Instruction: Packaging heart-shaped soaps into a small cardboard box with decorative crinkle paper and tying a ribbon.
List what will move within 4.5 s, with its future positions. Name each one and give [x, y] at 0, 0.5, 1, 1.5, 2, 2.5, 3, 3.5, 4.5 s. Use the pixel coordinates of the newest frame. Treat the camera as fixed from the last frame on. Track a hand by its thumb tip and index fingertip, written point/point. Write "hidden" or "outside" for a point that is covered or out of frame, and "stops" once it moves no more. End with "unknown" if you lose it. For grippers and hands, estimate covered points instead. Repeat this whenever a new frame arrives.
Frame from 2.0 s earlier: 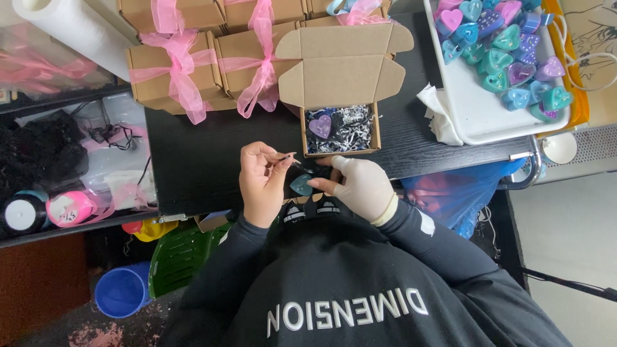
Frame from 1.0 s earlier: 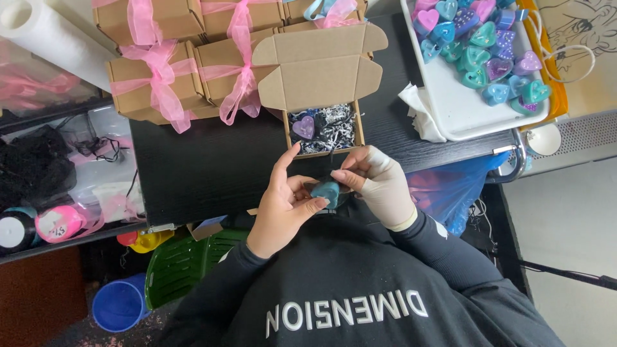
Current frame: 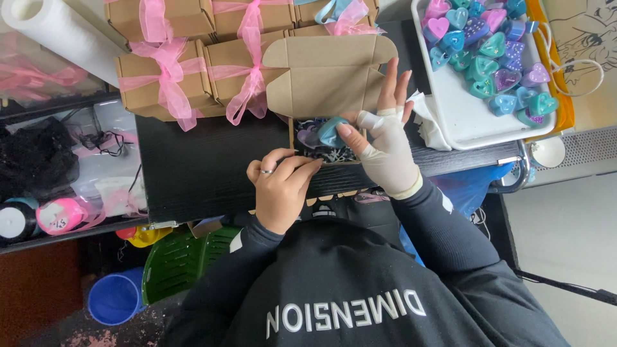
teal heart soap: [333, 132] [337, 152] stops
purple heart soap: [308, 138] [308, 138] [308, 138] [309, 143] [316, 145] [313, 144] [312, 145] [313, 150] [308, 151]
left hand: [312, 171]/[317, 161] [306, 176]/[312, 172] [307, 171]/[308, 164] [311, 162]/[308, 130] [313, 157]/[313, 139] [310, 155]/[310, 138] [311, 152]/[301, 136] [316, 157]/[310, 141] [316, 177]/[244, 116]
right hand: [338, 131]/[339, 121] [340, 151]/[346, 137] [331, 149]/[340, 142] [337, 166]/[335, 140] [342, 165]/[338, 142] [337, 160]/[334, 140] [362, 147]/[381, 111] [340, 168]/[338, 144] [359, 155]/[402, 91]

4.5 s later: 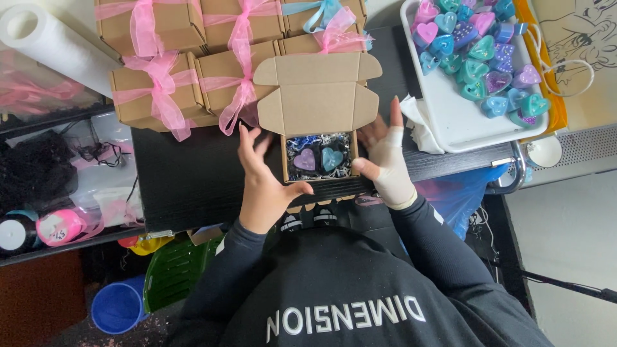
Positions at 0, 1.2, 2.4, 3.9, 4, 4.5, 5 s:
teal heart soap: [332, 159] [338, 175] hidden hidden hidden hidden hidden
purple heart soap: [305, 160] [308, 176] hidden hidden hidden hidden hidden
small plain cardboard box: [320, 156] [326, 178] [323, 181] [319, 187] stops
left hand: [314, 186]/[240, 127] [313, 205]/[292, 153] [310, 204]/[270, 158] [303, 211]/[283, 183] [302, 211]/[283, 185] [300, 208]/[280, 184] [303, 210]/[282, 193]
right hand: [356, 163]/[397, 99] [341, 209]/[368, 166] [340, 199]/[378, 145] [341, 207]/[366, 161] [342, 208]/[364, 161] [341, 208]/[360, 162] [343, 203]/[360, 189]

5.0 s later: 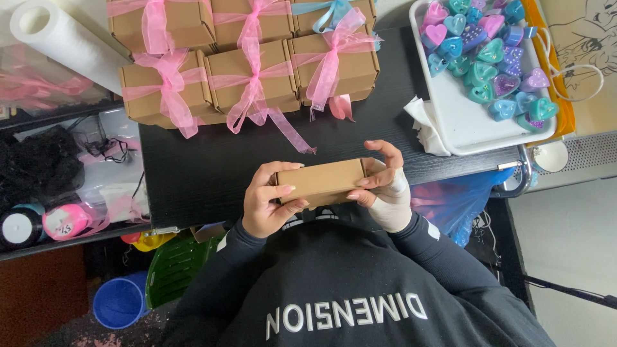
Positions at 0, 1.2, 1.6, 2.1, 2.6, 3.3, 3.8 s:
small plain cardboard box: [321, 182] [331, 156] stops
blue plastic bag: [453, 202] [439, 211] [437, 211] [441, 205] [429, 199] [428, 199] [449, 197]
loose pink ribbon: hidden hidden hidden hidden hidden [411, 205] [381, 212]
left hand: [308, 203]/[287, 186] [331, 184]/[315, 138] [372, 239]/[378, 233] [380, 224]/[381, 199] [374, 212]/[373, 195] [378, 203]/[375, 190] [371, 203]/[375, 217]
right hand: [348, 198]/[365, 184] [458, 203]/[480, 207] [408, 185]/[395, 182] [399, 188]/[387, 179] [382, 208]/[378, 203] [419, 208]/[420, 196] [385, 211]/[386, 202]

